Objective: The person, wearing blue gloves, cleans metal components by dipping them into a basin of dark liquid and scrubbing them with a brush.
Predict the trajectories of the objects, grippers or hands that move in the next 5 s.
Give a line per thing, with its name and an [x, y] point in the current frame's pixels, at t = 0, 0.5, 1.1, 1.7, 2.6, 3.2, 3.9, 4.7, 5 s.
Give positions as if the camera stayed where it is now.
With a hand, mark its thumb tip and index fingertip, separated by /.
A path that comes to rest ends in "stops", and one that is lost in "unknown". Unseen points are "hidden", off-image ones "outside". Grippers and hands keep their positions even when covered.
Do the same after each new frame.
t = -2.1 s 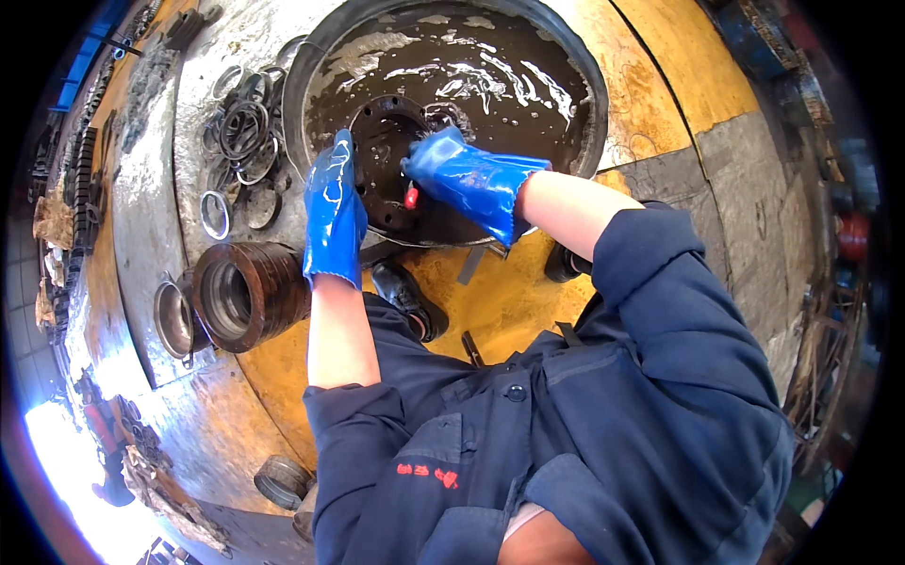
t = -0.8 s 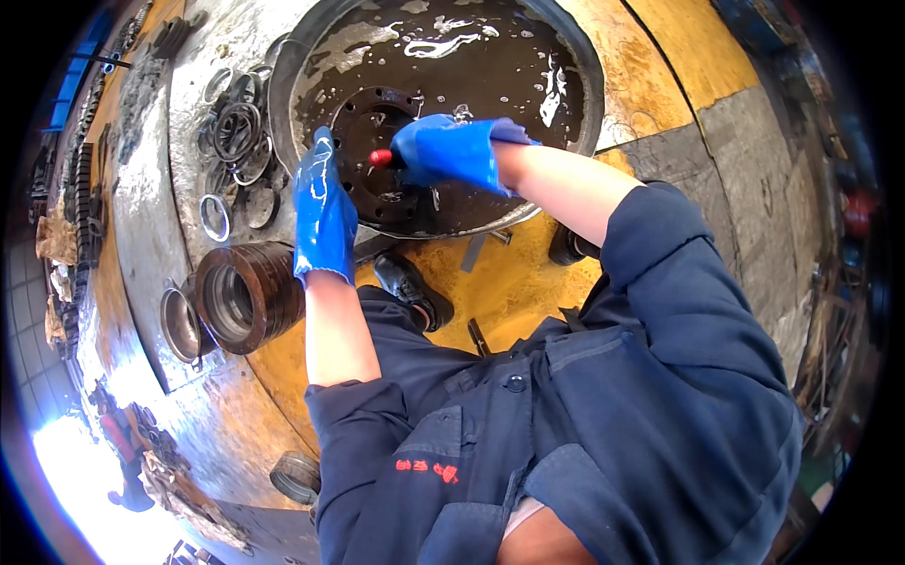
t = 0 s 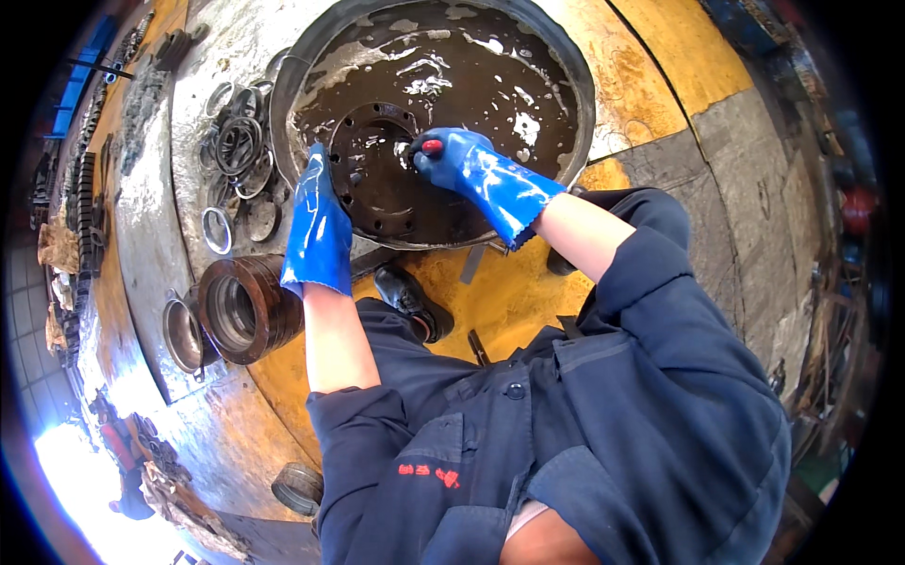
dark metal flange ring with bolt holes: [385, 169] [382, 175] [386, 172] [379, 170] [400, 169] [416, 167] stops
brush with red-tipped black handle: [421, 150] [373, 125] [449, 103] [422, 205] [426, 161] [443, 146] [464, 150] [450, 153] [450, 157]
left hand: [325, 162]/[327, 151] [300, 158]/[346, 153] [320, 163]/[345, 160] [312, 153]/[322, 155] [360, 171]/[350, 155] [406, 159]/[379, 151] [402, 129]/[389, 145] [401, 160]/[378, 162] [406, 127]/[397, 144]
right hand: [424, 160]/[421, 152] [348, 136]/[352, 149] [432, 99]/[429, 121] [414, 205]/[408, 195] [423, 171]/[411, 154] [422, 154]/[418, 172] [457, 173]/[439, 181] [459, 192]/[435, 184] [457, 185]/[443, 187]

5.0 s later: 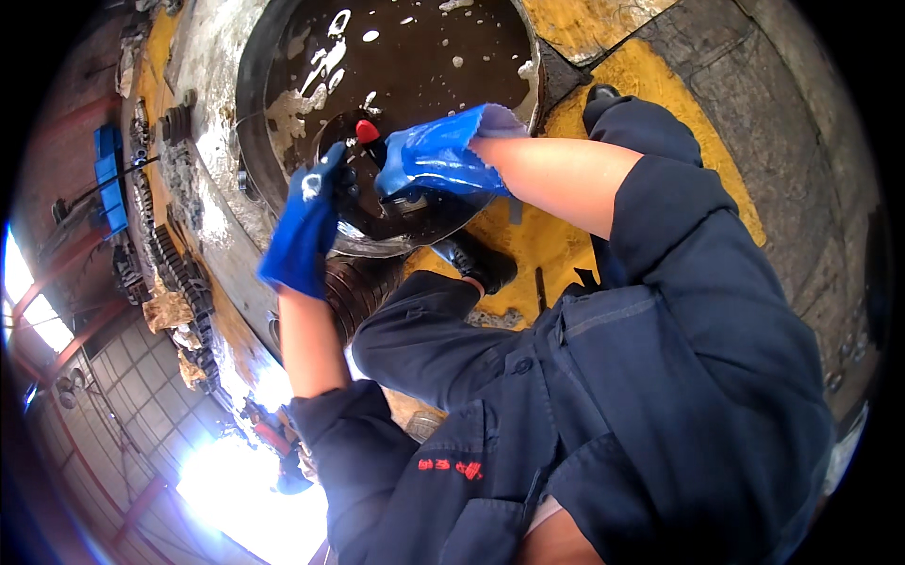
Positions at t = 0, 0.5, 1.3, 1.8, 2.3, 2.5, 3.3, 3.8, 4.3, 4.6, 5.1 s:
dark metal flange ring with bolt holes: [371, 172] [371, 169] [371, 179] [363, 189] [364, 189] [364, 188] [358, 191] [381, 167] [386, 169] [386, 157] [385, 159]
brush with red-tipped black handle: [385, 161] [387, 161] [388, 152] [397, 148] [321, 147] [341, 99] [372, 86] [376, 60] [359, 74] [445, 52] [364, 62]
left hand: [344, 144]/[350, 157] [352, 172]/[351, 170] [329, 185]/[341, 186] [334, 186]/[342, 178] [345, 202]/[347, 185] [340, 208]/[344, 193] [343, 205]/[338, 186] [368, 173]/[351, 148] [381, 179]/[357, 145] [377, 179]/[352, 151] [381, 185]/[353, 160]
right hand: [398, 190]/[398, 187] [395, 193]/[400, 185] [375, 162]/[349, 158] [394, 167]/[408, 154] [304, 164]/[315, 166] [320, 117]/[340, 123] [354, 98]/[375, 94] [361, 63]/[388, 70] [342, 71]/[370, 71] [423, 48]/[439, 53] [339, 62]/[372, 76]

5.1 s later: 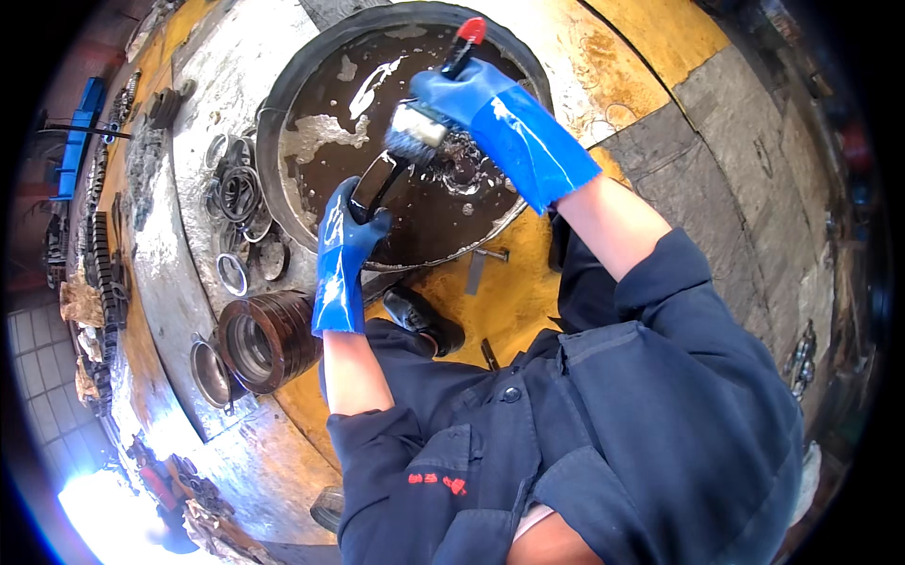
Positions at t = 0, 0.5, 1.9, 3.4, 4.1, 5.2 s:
dark metal flange ring with bolt holes: [393, 191] [397, 188] [373, 208] [341, 225] [391, 202] [386, 189]
brush with red-tipped black handle: [438, 92] [447, 104] [424, 107] [373, 139] [453, 112] [461, 90]
left hand: [385, 213]/[361, 185] [386, 210]/[359, 178] [370, 226]/[357, 197] [362, 225]/[351, 192] [405, 168]/[394, 160] [375, 214]/[367, 186]
right hand: [424, 81]/[435, 106] [430, 96]/[436, 117] [415, 101]/[420, 123] [386, 120]/[393, 138] [445, 99]/[447, 113] [444, 83]/[439, 105]

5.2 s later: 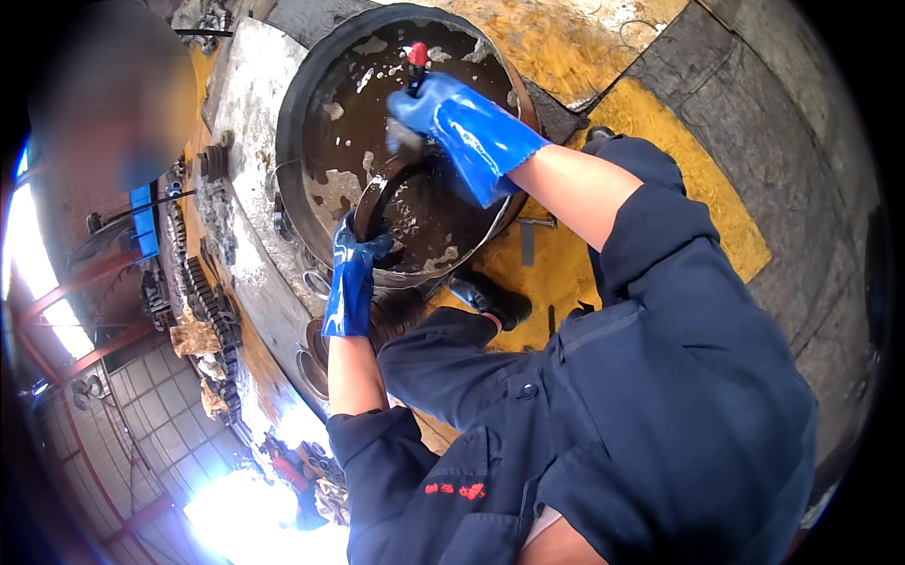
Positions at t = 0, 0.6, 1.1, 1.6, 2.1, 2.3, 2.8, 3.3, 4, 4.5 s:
dark metal flange ring with bolt holes: [393, 212] [406, 213] [400, 212] [383, 222] [382, 222] [385, 219] [392, 212] [396, 230] [402, 219] [384, 229]
brush with red-tipped black handle: [410, 105] [428, 118] [422, 95] [391, 129] [364, 160] [417, 118] [421, 124] [394, 112] [420, 143] [372, 206]
left hand: [388, 238]/[377, 214] [391, 211]/[378, 188] [394, 207]/[385, 188] [384, 243]/[370, 224] [382, 240]/[369, 222] [383, 239]/[371, 219] [381, 230]/[370, 203] [377, 243]/[382, 221] [365, 235]/[376, 207] [381, 248]/[368, 224]
right hand: [388, 109]/[399, 127] [411, 114]/[425, 125] [400, 92]/[412, 107] [374, 131]/[391, 141] [349, 159]/[364, 169] [402, 115]/[420, 124] [411, 132]/[422, 128] [387, 118]/[399, 127] [405, 151]/[418, 148] [361, 227]/[357, 224]

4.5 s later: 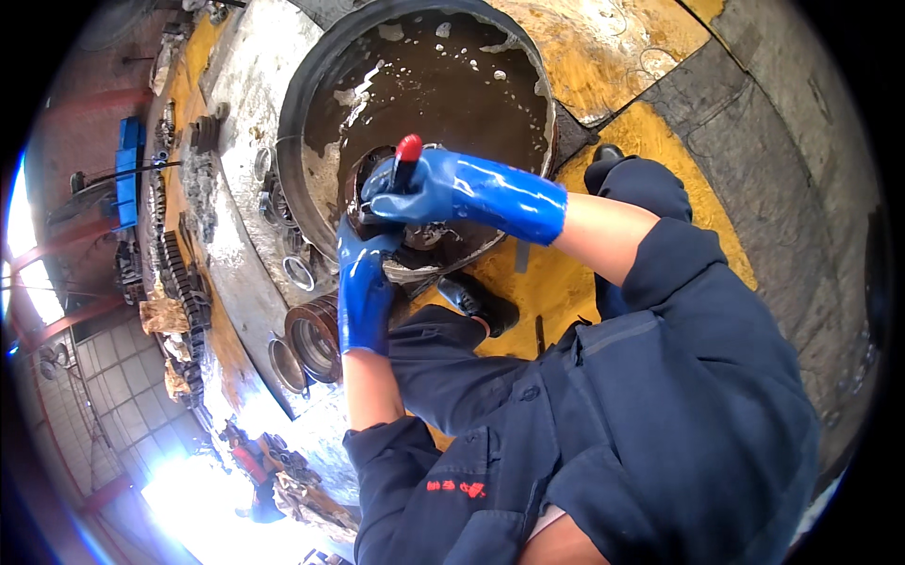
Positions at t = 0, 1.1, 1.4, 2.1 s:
brush with red-tipped black handle: [393, 184] [374, 230] [439, 243] [438, 161]
left hand: [391, 231]/[379, 204] [328, 215]/[355, 192] [342, 220]/[359, 201] [331, 212]/[352, 197]
right hand: [378, 204]/[372, 201] [376, 227]/[382, 229] [435, 251]/[426, 241] [417, 161]/[438, 170]

